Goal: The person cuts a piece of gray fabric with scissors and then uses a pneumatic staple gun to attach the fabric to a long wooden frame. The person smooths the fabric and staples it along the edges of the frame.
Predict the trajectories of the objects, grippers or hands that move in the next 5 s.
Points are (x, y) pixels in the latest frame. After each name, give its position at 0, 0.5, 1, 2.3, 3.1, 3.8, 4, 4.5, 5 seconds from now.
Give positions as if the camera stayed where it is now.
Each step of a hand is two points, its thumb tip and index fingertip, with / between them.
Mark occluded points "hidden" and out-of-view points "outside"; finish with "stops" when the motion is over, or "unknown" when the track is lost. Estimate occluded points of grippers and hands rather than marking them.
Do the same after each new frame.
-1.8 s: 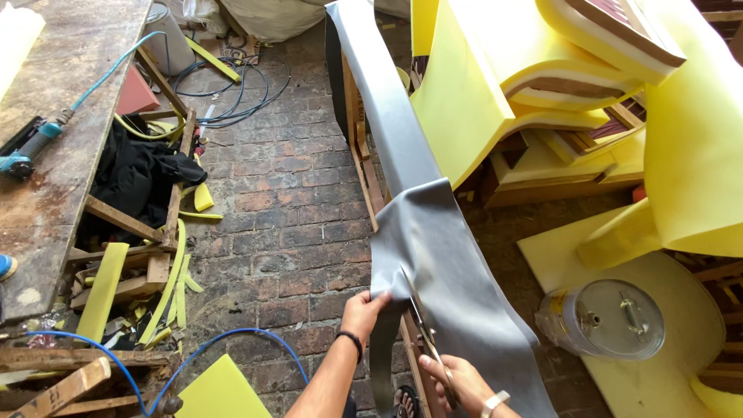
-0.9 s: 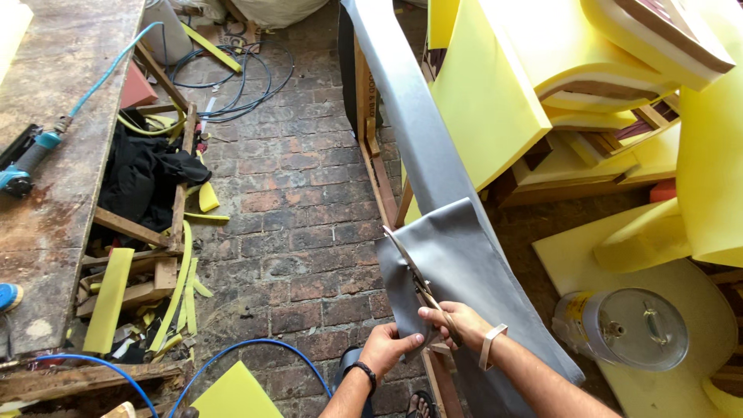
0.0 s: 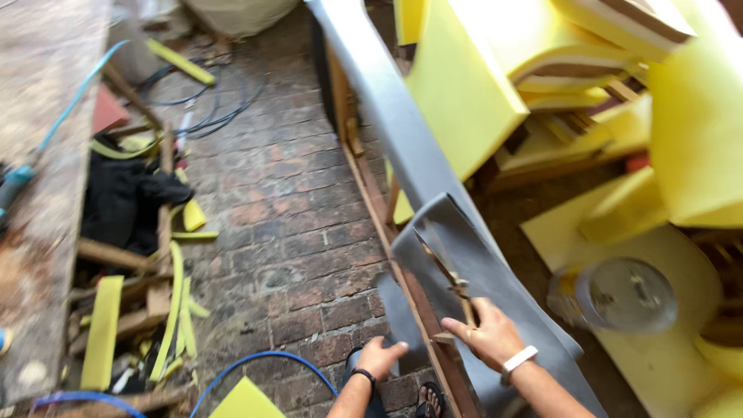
large metal scissors: (456, 282) (588, 373) outside outside outside outside outside (373, 273) (196, 172)
long gray fabric piece: (447, 221) (448, 233) (495, 291) outside outside (391, 97) stops
gray fabric offcut strip: (401, 323) (387, 369) (387, 369) (387, 369) (387, 369) (387, 369) (387, 369) (387, 369) hidden
left hand: (416, 337)/(394, 328) (458, 305)/(422, 279) (520, 362)/(514, 356) outside outside outside outside (388, 304)/(384, 294) (206, 173)/(202, 173)
right hand: (446, 323)/(470, 318) (570, 413)/(594, 415) outside outside outside outside outside (376, 330)/(375, 323) (282, 163)/(283, 163)

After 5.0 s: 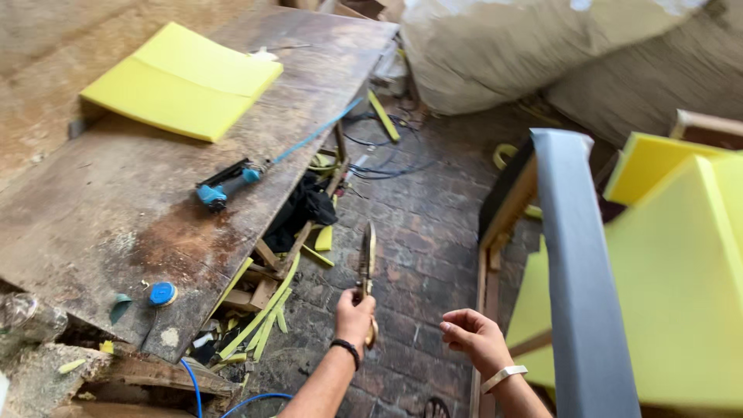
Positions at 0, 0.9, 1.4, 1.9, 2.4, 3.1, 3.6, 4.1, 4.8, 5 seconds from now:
large metal scissors: (366, 284) (170, 227) (166, 211) hidden hidden hidden hidden hidden hidden hidden
long gray fabric piece: (584, 290) (584, 290) (584, 290) (584, 290) (584, 290) (512, 278) (486, 249) (473, 232) stops
blue pneumatic staple gun: (228, 186) (227, 192) (248, 199) (515, 183) (734, 261) (622, 223) (589, 223) (559, 210) stops
light blue air hose: (316, 131) (316, 131) (361, 162) (381, 216) (462, 219) (567, 234) (495, 128) (490, 141) stops
left hand: (373, 292)/(370, 287) (185, 226)/(179, 237) (185, 212)/(168, 209) (382, 162)/(384, 159) (507, 172)/(502, 182) (559, 184)/(571, 187) (545, 181)/(537, 165) (536, 175)/(532, 178) (541, 171)/(537, 174) (541, 172)/(537, 174)
right hand: (447, 322)/(446, 318) (237, 203)/(228, 187) (247, 200)/(253, 182) (515, 172)/(509, 180) outside/(736, 264) (622, 211)/(621, 221) (594, 202)/(593, 210) (577, 189)/(567, 194) stops

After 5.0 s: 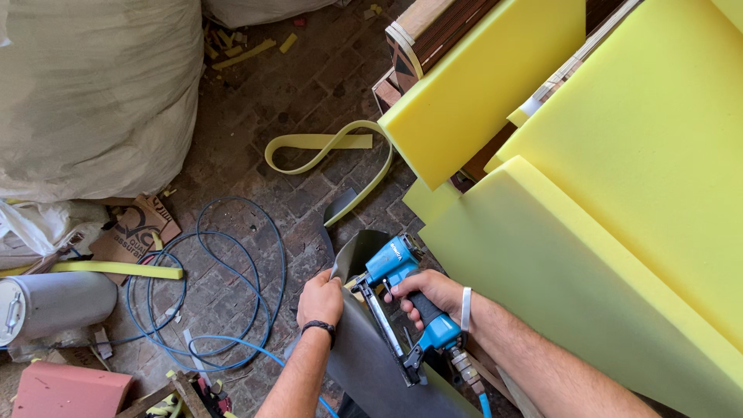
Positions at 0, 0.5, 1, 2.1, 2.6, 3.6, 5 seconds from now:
long gray fabric piece: (366, 366) (392, 381) outside outside outside outside outside
blue pneumatic staple gun: (406, 305) (446, 316) outside outside (304, 395) (300, 396) outside
light blue air hose: (250, 347) (269, 362) outside outside (244, 389) (231, 385) hidden
left hand: (336, 278)/(333, 268) (338, 268)/(330, 258) (388, 324)/(401, 295) (321, 394)/(363, 405) (317, 351)/(380, 385) (307, 344)/(370, 398) outside
right hand: (396, 290)/(392, 299) (437, 301)/(427, 303) outside/(498, 400) outside (286, 390)/(294, 389) (283, 386)/(296, 380) outside

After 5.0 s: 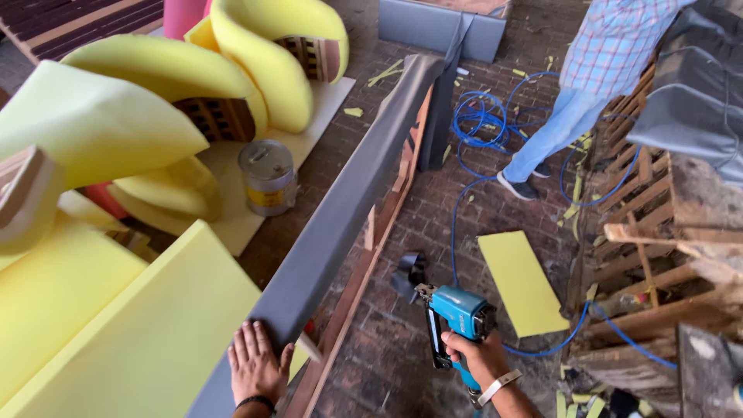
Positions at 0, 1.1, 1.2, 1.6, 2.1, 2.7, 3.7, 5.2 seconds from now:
long gray fabric piece: (342, 209) (394, 108) (397, 104) (397, 103) (384, 116) (384, 116) (371, 115) (370, 114)
blue pneumatic staple gun: (456, 327) (469, 97) (472, 79) (452, 31) (389, 30) outside (379, 80) (378, 81)
light blue air hose: hidden hidden (480, 116) (440, 90) (403, 81) (412, 49) (449, 86) (453, 87)
left hand: (291, 342)/(253, 320) (412, 132)/(385, 121) (411, 123)/(384, 114) (411, 101)/(385, 97) (404, 102)/(406, 110) (422, 99)/(428, 108) (408, 90)/(410, 96) (412, 93)/(419, 101)
right hand: (447, 336)/(450, 338) (463, 100)/(466, 104) (468, 82)/(469, 85) (452, 26)/(453, 32) (388, 22)/(389, 27) outside (379, 77)/(378, 83) (380, 80)/(381, 85)

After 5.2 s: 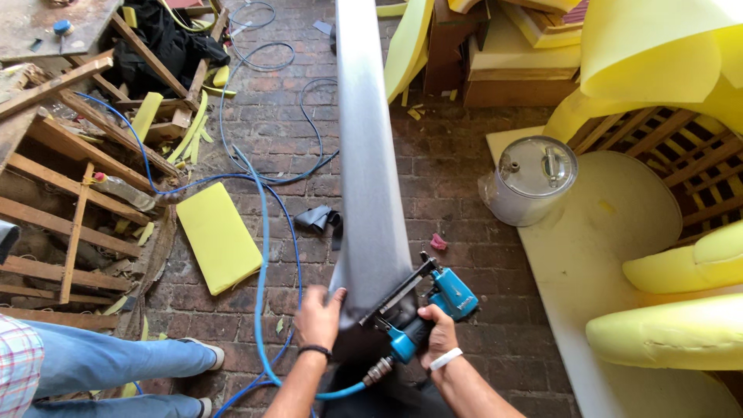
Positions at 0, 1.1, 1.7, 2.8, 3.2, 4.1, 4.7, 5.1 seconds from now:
long gray fabric piece: (369, 163) (358, 171) (356, 165) (356, 161) (375, 21) stops
blue pneumatic staple gun: (424, 308) (476, 304) (426, 294) (439, 305) (453, 281) (389, 127) (381, 132) (411, 165)
light blue air hose: (260, 319) (425, 381) (450, 353) (434, 408) (314, 316) (384, 203) (386, 203) (302, 122)
left hand: (340, 286)/(326, 285) (382, 279)/(362, 240) (362, 307)/(354, 247) (358, 311)/(355, 245) (390, 267)/(356, 234) (366, 126)/(350, 105) (366, 141)/(353, 110) (355, 154)/(339, 117)
right hand: (420, 305)/(416, 304) (465, 302)/(466, 306) (422, 306)/(412, 295) (430, 300)/(429, 306) (450, 269)/(446, 274) (374, 125)/(376, 128) (364, 137)/(368, 139) (401, 154)/(402, 167)

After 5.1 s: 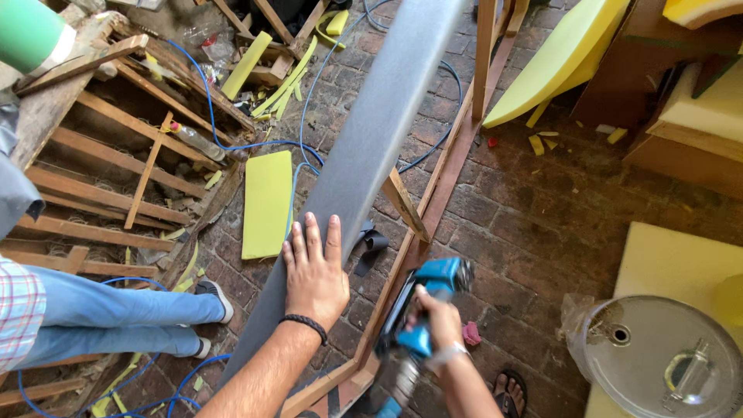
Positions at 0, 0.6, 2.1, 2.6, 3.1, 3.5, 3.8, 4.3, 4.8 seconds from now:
long gray fabric piece: (377, 128) (377, 128) (297, 265) (302, 278) (301, 294) (298, 296) (298, 288) (331, 201) (331, 201)
blue pneumatic staple gun: (424, 302) (380, 313) outside outside outside outside outside outside (533, 182)
light blue air hose: (296, 192) (303, 182) (278, 196) (274, 218) outside outside outside outside (299, 279)
left hand: (337, 268)/(330, 216) (334, 264)/(330, 215) outside/(254, 378) outside/(264, 376) outside/(256, 387) outside/(251, 392) outside/(250, 392) outside (290, 232)/(284, 254)
right hand: (417, 280)/(412, 297) (392, 292)/(358, 292) outside outside outside outside outside outside/(362, 411) (536, 158)/(534, 170)

